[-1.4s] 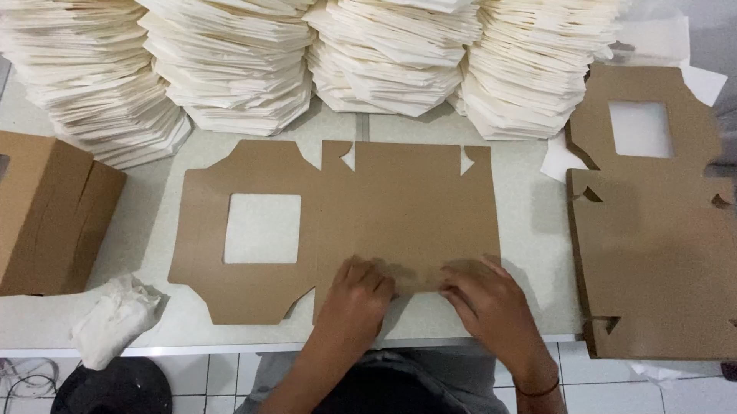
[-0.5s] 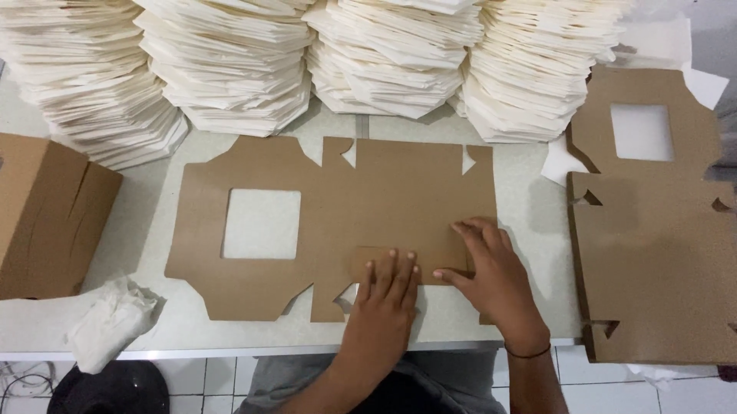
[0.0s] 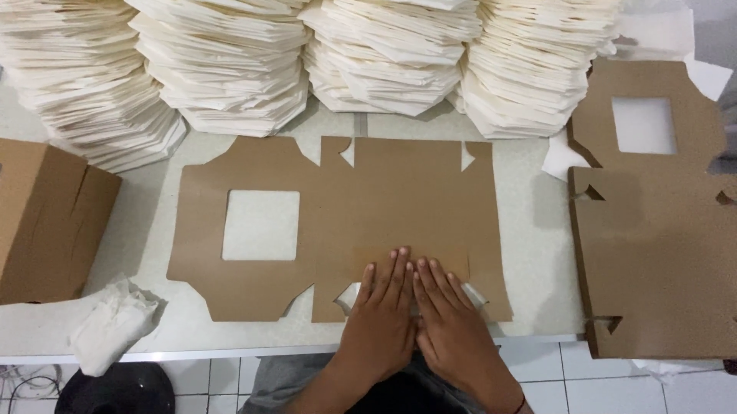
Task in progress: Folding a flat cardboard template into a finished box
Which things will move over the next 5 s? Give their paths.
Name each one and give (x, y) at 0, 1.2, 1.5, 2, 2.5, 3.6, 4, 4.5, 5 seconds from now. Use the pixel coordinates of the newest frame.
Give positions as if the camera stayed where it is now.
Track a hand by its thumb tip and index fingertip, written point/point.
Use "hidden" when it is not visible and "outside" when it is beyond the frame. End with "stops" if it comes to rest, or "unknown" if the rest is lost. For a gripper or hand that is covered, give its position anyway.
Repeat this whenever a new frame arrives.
flat brown cardboard box template with window: (339, 225) (338, 225) (327, 225) stops
left hand: (418, 317)/(414, 264) (399, 329)/(371, 265) (361, 341)/(343, 272) (300, 306)/(311, 288) (311, 301)/(312, 247) (462, 348)/(458, 284) (466, 349)/(458, 283) (464, 344)/(462, 287) (457, 339)/(460, 291)
right hand: (421, 324)/(413, 273) (467, 344)/(467, 280) (490, 327)/(473, 292) (479, 307)/(477, 298) (475, 297)/(490, 269) (473, 282)/(470, 255) (447, 323)/(468, 276) (446, 327)/(468, 278) (472, 325)/(477, 283)

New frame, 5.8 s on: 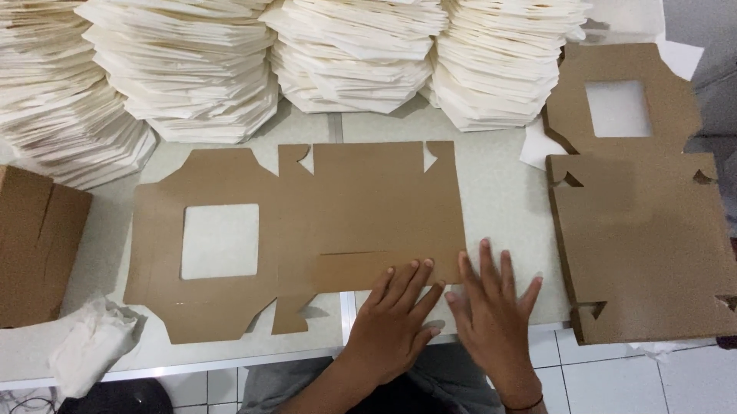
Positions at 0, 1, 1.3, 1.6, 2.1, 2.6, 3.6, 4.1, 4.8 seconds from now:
flat brown cardboard box template with window: (301, 232) (339, 234) (337, 235) (337, 233) (336, 233) (332, 231) (371, 210) (381, 208) (375, 210)
left hand: (440, 330)/(440, 285) (328, 305)/(335, 306) (340, 285)/(328, 263) (342, 285)/(324, 266) (325, 300)/(330, 287) (329, 306)/(326, 287) (343, 272)/(361, 267) (335, 314)/(324, 269) (326, 297)/(312, 291)
right hand: (448, 296)/(461, 254) (410, 331)/(423, 280) (361, 340)/(352, 296) (357, 339)/(350, 292) (355, 337)/(350, 295) (340, 337)/(338, 296) (441, 267)/(443, 248) (422, 286)/(432, 265) (348, 293)/(341, 286)

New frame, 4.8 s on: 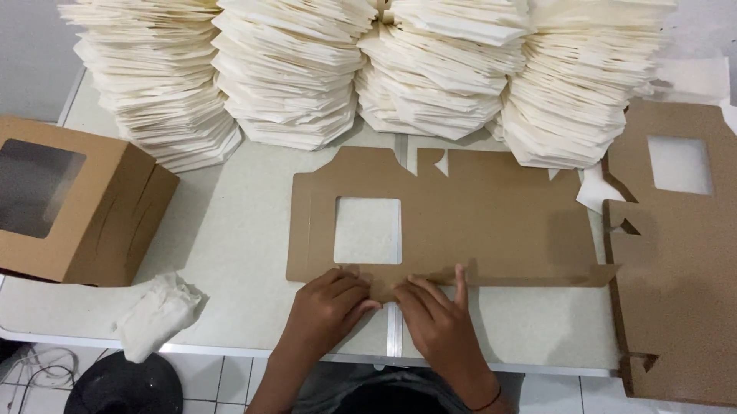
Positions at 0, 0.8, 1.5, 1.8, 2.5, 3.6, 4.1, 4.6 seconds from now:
left hand: (381, 301)/(367, 294) (360, 274)/(356, 242) (358, 271)/(358, 268) (376, 302)/(369, 259) (367, 301)/(368, 256) (375, 303)/(366, 256) (365, 302)/(352, 255) (335, 299)/(309, 253)
right hand: (400, 301)/(395, 293) (406, 288)/(405, 269) (385, 302)/(388, 264) (376, 308)/(390, 261) (341, 329)/(366, 263) (366, 329)/(385, 265) (354, 319)/(367, 263) (356, 315)/(368, 263)

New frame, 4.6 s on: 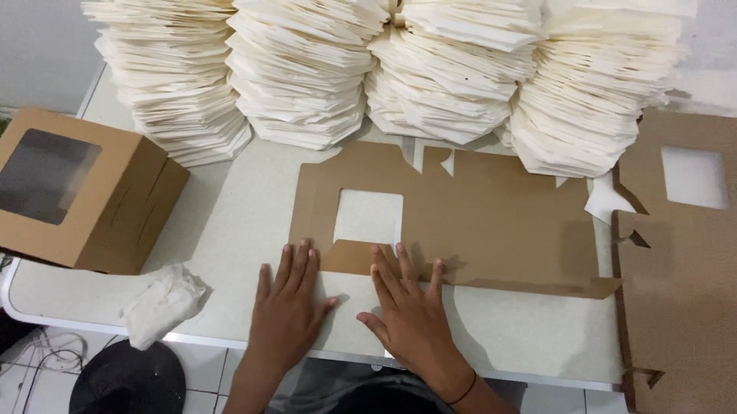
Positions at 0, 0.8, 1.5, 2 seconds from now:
flat brown cardboard box template with window: (440, 224) (439, 225) (443, 227) (408, 238)
left hand: (337, 298)/(313, 251) (331, 299)/(336, 259) (327, 297)/(324, 267) (289, 280)/(281, 272)
right hand: (357, 314)/(372, 263) (309, 338)/(333, 269) (360, 349)/(390, 286) (534, 357)/(547, 304)

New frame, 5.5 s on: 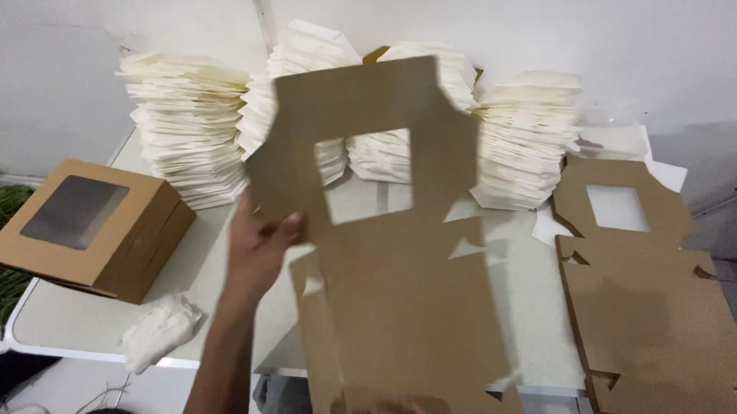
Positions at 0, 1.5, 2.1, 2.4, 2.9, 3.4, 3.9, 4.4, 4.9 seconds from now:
flat brown cardboard box template with window: (382, 247) (400, 225) (395, 219) (394, 219) (393, 221) (393, 221) (388, 219) (388, 219) (374, 243)
left hand: (302, 214)/(273, 176) (365, 356)/(361, 345) (371, 314)/(387, 285) (367, 318)/(375, 284) (379, 362)/(364, 309) (376, 365)/(358, 308) (384, 375)/(377, 325) (348, 376)/(345, 329) (338, 357)/(353, 344)
right hand: outside/(343, 398) (416, 362)/(420, 354) (424, 329)/(411, 300) (368, 387)/(377, 331) (385, 388)/(392, 334) (430, 380)/(439, 326) (384, 388)/(394, 334) (439, 349)/(448, 306) (435, 384)/(436, 357)

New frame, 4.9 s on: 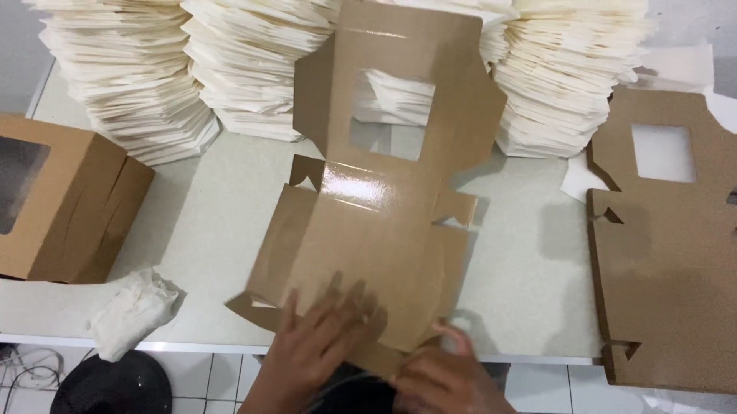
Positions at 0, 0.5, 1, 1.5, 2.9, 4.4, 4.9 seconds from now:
flat brown cardboard box template with window: (378, 198) (377, 207) (488, 226) (474, 244) (471, 233) (474, 219) (475, 219)
left hand: (342, 334)/(358, 323) (348, 363)/(349, 361) (320, 341)/(324, 337) (381, 351)/(379, 295) (363, 279)/(368, 244) (409, 303)/(408, 245) (369, 277)/(367, 232)
right hand: (444, 346)/(445, 316) (447, 216)/(444, 197) (517, 297)/(508, 295) (497, 336)/(509, 301) (446, 284)/(449, 237) (413, 293)/(413, 252) (427, 308)/(440, 261)

